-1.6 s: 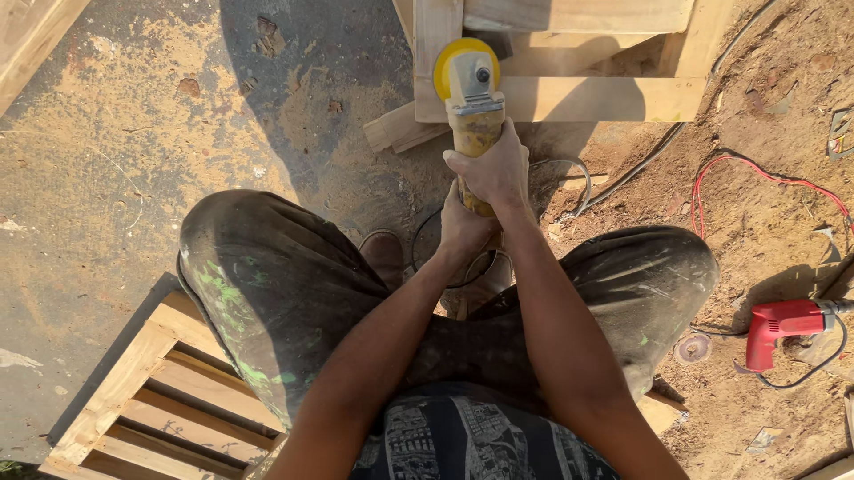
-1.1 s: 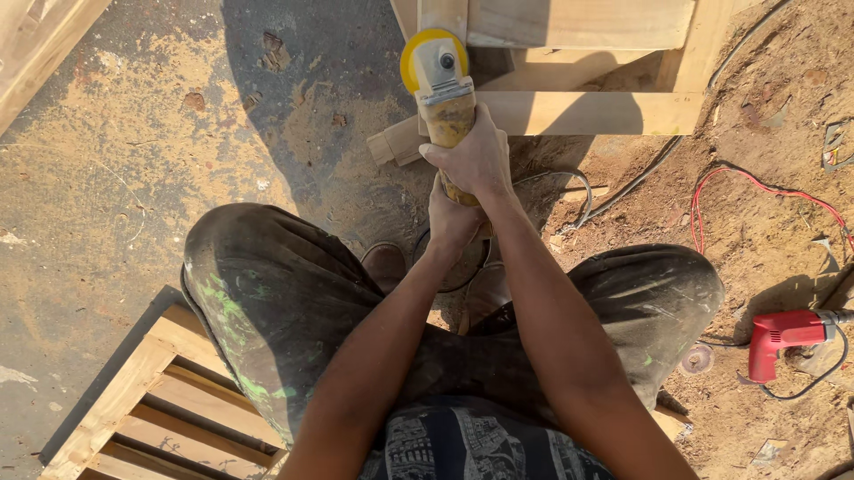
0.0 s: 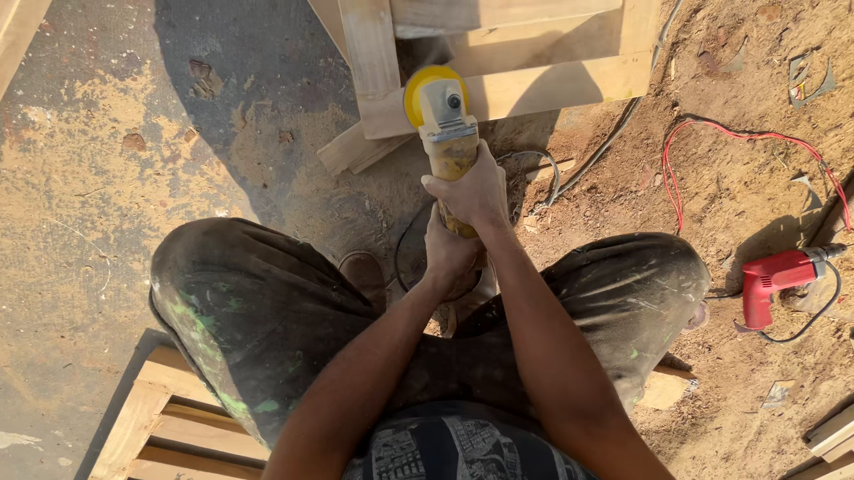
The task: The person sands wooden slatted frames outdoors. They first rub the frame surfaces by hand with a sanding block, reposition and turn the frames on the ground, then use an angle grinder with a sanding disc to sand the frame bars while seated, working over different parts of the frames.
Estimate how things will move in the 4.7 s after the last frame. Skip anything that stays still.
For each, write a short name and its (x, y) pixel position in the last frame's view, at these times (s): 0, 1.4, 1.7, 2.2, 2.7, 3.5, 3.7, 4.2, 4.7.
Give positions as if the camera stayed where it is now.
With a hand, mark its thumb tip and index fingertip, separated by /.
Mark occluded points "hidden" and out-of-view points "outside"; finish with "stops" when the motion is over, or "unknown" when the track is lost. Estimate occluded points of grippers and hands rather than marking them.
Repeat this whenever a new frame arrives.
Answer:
yellow angle grinder with sanding disc: (451, 147) (524, 141) (583, 133) (576, 134) (423, 154) (638, 112) (652, 127) (625, 115) (639, 141)
left hand: (498, 234)/(460, 200) (553, 230)/(517, 192) (596, 226)/(559, 184) (576, 228)/(540, 183) (478, 219)/(454, 200) (629, 206)/(597, 167) (630, 217)/(600, 176) (614, 213)/(584, 172) (612, 240)/(581, 197)
right hand: (424, 179)/(459, 146) (496, 166)/(533, 135) (545, 146)/(584, 118) (534, 140)/(573, 116) (416, 186)/(448, 150) (605, 100)/(638, 84) (621, 108)/(644, 97) (590, 105)/(624, 83) (594, 147)/(616, 124)

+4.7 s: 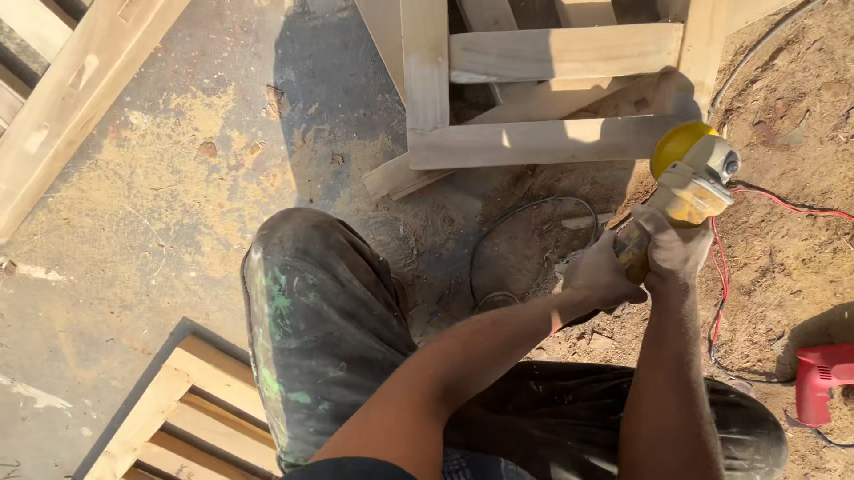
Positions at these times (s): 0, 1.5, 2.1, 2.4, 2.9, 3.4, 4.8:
yellow angle grinder with sanding disc: (682, 203) (463, 213) (452, 194) (447, 192) (462, 203) (437, 172) (599, 199)
left hand: (645, 300)/(617, 252) (507, 287)/(470, 255) (500, 280)/(468, 252) (497, 276)/(465, 248) (507, 282)/(473, 248) (492, 249)/(462, 222) (581, 292)/(554, 252)
right hand: (633, 203)/(659, 183) (434, 238)/(468, 209) (429, 233)/(464, 205) (424, 231)/(459, 202) (437, 229)/(474, 205) (417, 204)/(456, 173) (549, 207)/(584, 186)

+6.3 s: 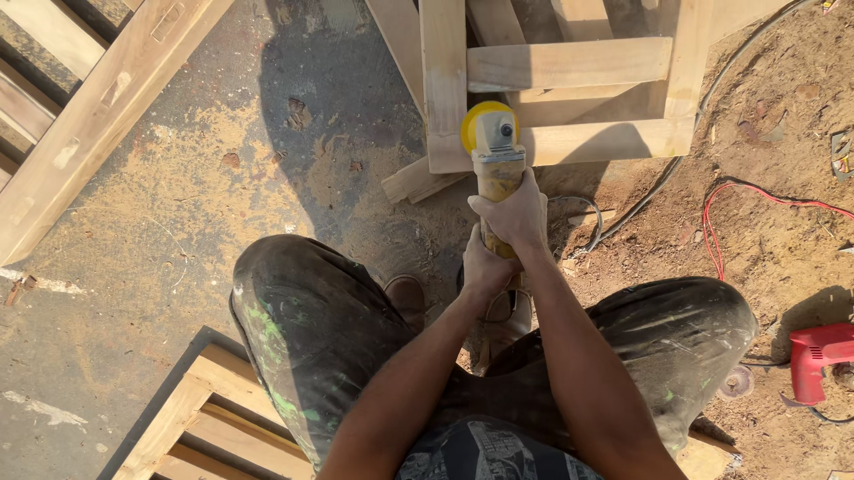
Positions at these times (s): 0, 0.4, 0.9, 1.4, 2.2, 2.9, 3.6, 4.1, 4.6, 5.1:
yellow angle grinder with sanding disc: (500, 173) (465, 161) (456, 158) (466, 198) (677, 194) (846, 273) (709, 245) (514, 147) (611, 198) (510, 154)
wooden frame with three slats: (567, 63) (567, 63) (567, 63) (567, 63) (567, 63) outside outside (544, 0) stops
left hand: (532, 259)/(497, 225) (515, 237)/(480, 211) (512, 234)/(477, 206) (518, 264)/(484, 236) (672, 279)/(636, 236) (461, 176)/(476, 129) (418, 106)/(446, 38) (528, 252)/(518, 213) (586, 286)/(581, 239) (533, 249)/(518, 217)
right hand: (466, 197)/(503, 171) (440, 190)/(476, 157) (434, 186)/(472, 154) (448, 225)/(482, 194) (640, 182)/(674, 171) (796, 272)/(819, 262) (672, 247)/(698, 230) (493, 172)/(532, 153) (579, 196)/(615, 188) (496, 180)/(533, 161)

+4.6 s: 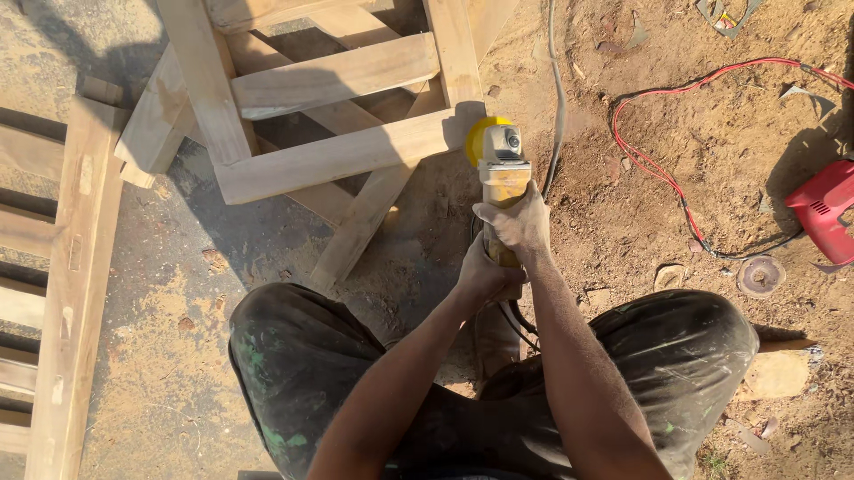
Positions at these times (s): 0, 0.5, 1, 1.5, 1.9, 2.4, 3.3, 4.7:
yellow angle grinder with sanding disc: (504, 184) (393, 197) (488, 157) (559, 109) (509, 83) (358, 111) (304, 106) (272, 13)
left hand: (530, 272)/(508, 229) (464, 265)/(441, 241) (530, 240)/(505, 201) (577, 230)/(545, 181) (553, 219)/(515, 181) (447, 180)/(406, 167) (397, 153)/(362, 150) (371, 72)/(339, 81)
right hand: (467, 202)/(504, 173) (386, 230)/(417, 191) (453, 183)/(495, 148) (518, 138)/(543, 107) (474, 125)/(504, 86) (345, 153)/(365, 106) (291, 147)/(313, 106) (254, 56)/(274, 18)

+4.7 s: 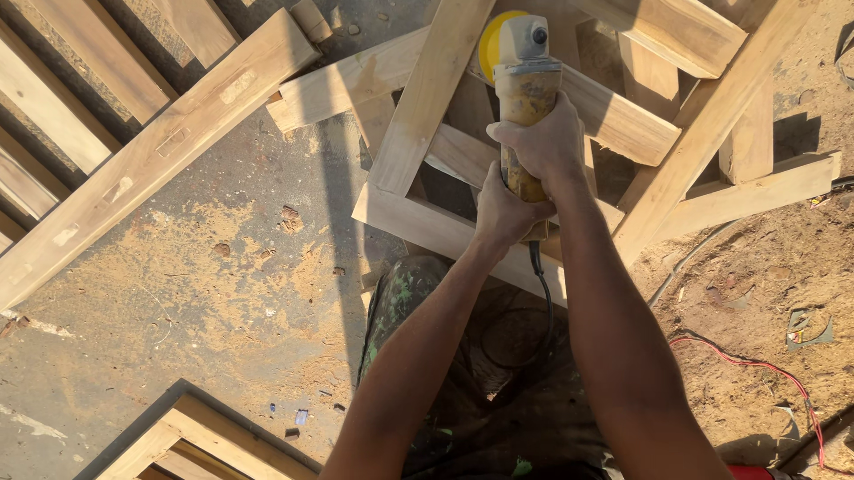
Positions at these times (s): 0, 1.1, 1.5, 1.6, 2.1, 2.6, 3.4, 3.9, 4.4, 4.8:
yellow angle grinder with sanding disc: (527, 91) outside (564, 69) (576, 104) (610, 172) (632, 173) (568, 239) (554, 270) (577, 239) (558, 264)
left hand: (560, 208)/(522, 172) (614, 106)/(565, 73) (585, 194)/(544, 156) (588, 226)/(548, 182) (601, 274)/(577, 221) (617, 275)/(595, 221) (558, 333)/(543, 280) (543, 359)/(530, 301) (565, 331)/(552, 275) (546, 355)/(530, 297)
right hand: (487, 127)/(525, 96) outside (522, 99)/(560, 76) (531, 133)/(567, 109) (571, 175)/(608, 176) (593, 162)/(638, 174) (536, 243)/(566, 244) (523, 272)/(555, 271) (545, 239)/(580, 238) (526, 266)/(558, 265)

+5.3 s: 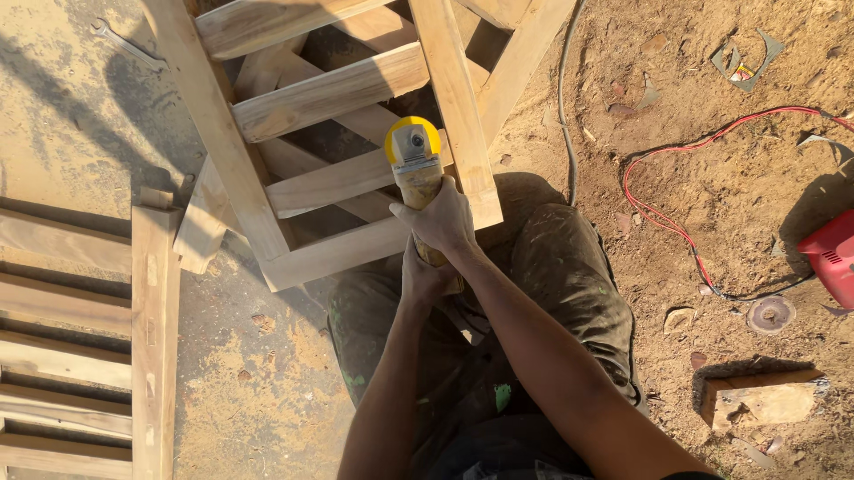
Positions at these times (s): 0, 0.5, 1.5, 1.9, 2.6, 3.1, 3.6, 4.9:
yellow angle grinder with sanding disc: (419, 183) (427, 230) outside (379, 47) (382, 40) (368, 29) (327, 132) (289, 149)
left hand: (470, 256)/(441, 223) (479, 299)/(448, 262) (432, 71)/(392, 54) (439, 122)/(401, 96) (438, 120)/(398, 95) (435, 95)/(391, 80) (404, 175)/(362, 164) (364, 197)/(326, 181)
right hand: (385, 208)/(431, 185) (400, 252)/(438, 223) (323, 13)/(380, 2) (333, 59)/(389, 49) (333, 50)/(390, 42) (333, 60)/(381, 40) (315, 167)/(342, 131) (272, 184)/(308, 146)

